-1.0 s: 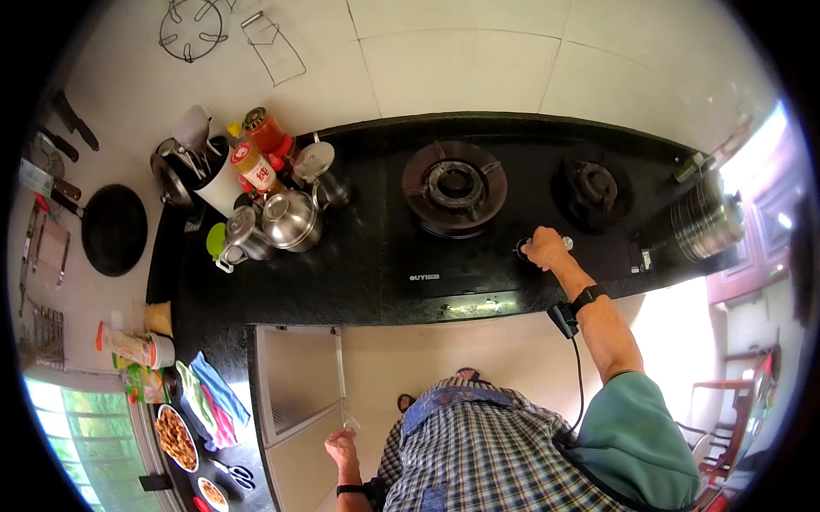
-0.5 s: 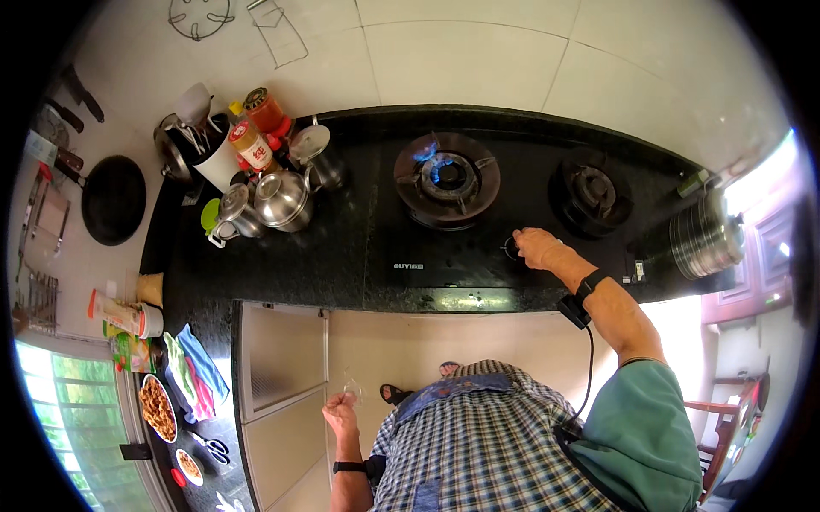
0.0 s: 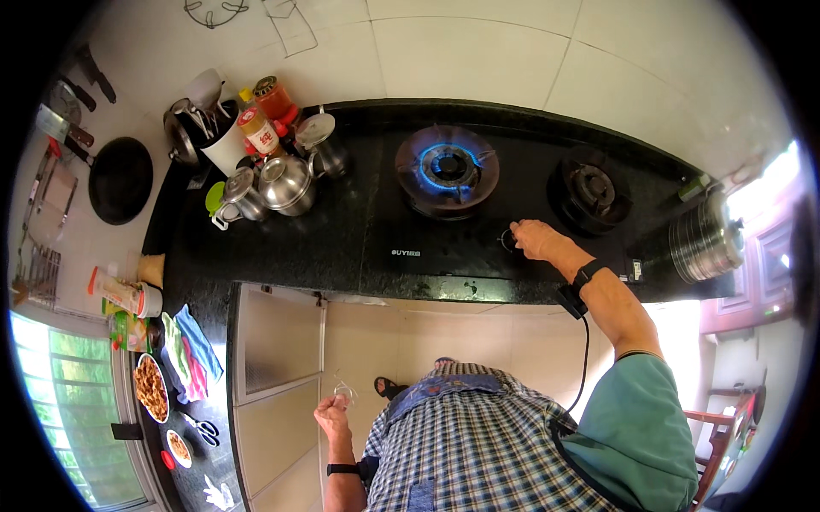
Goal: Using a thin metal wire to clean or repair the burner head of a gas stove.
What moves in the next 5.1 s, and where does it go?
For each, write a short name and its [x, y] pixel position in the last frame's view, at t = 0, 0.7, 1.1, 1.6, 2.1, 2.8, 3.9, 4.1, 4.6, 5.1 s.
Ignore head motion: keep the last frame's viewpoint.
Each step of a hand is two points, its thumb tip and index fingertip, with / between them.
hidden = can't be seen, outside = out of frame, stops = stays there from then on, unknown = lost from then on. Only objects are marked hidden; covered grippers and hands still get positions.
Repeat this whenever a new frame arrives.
thin metal wire: [343, 393] [339, 392] [339, 390] [342, 392] [341, 394] [333, 358] [374, 359] [374, 364] [381, 369] [380, 361]
left hand: [339, 396]/[344, 400] [336, 399]/[341, 403] [336, 395]/[339, 399] [339, 398]/[342, 401] [339, 400]/[342, 403] [330, 364]/[337, 366] [372, 370]/[375, 371] [371, 372]/[376, 374] [377, 375]/[380, 381] [374, 361]/[377, 365]
right hand: [518, 246]/[518, 232] [515, 247]/[518, 225] [514, 249]/[516, 227] [513, 246]/[514, 229] [507, 241]/[516, 235] [502, 242]/[520, 248] [384, 356]/[380, 358] [383, 363]/[380, 362] [393, 370]/[392, 365] [466, 333]/[462, 333]

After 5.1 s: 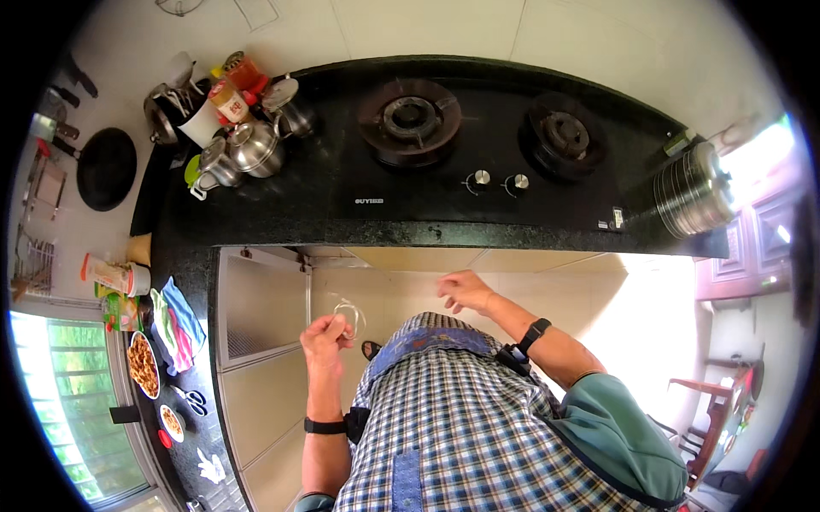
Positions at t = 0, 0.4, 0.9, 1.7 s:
thin metal wire: [347, 315] [326, 332] [341, 325] [394, 361]
metal-framed cabinet door: [532, 261] [530, 253] [541, 263] [578, 331]
left hand: [340, 315]/[344, 318] [320, 335]/[325, 338] [336, 326]/[338, 329] [387, 364]/[388, 367]
right hand: [438, 286]/[436, 287] [510, 255]/[510, 246] [530, 273]/[525, 270] [530, 366]/[529, 355]

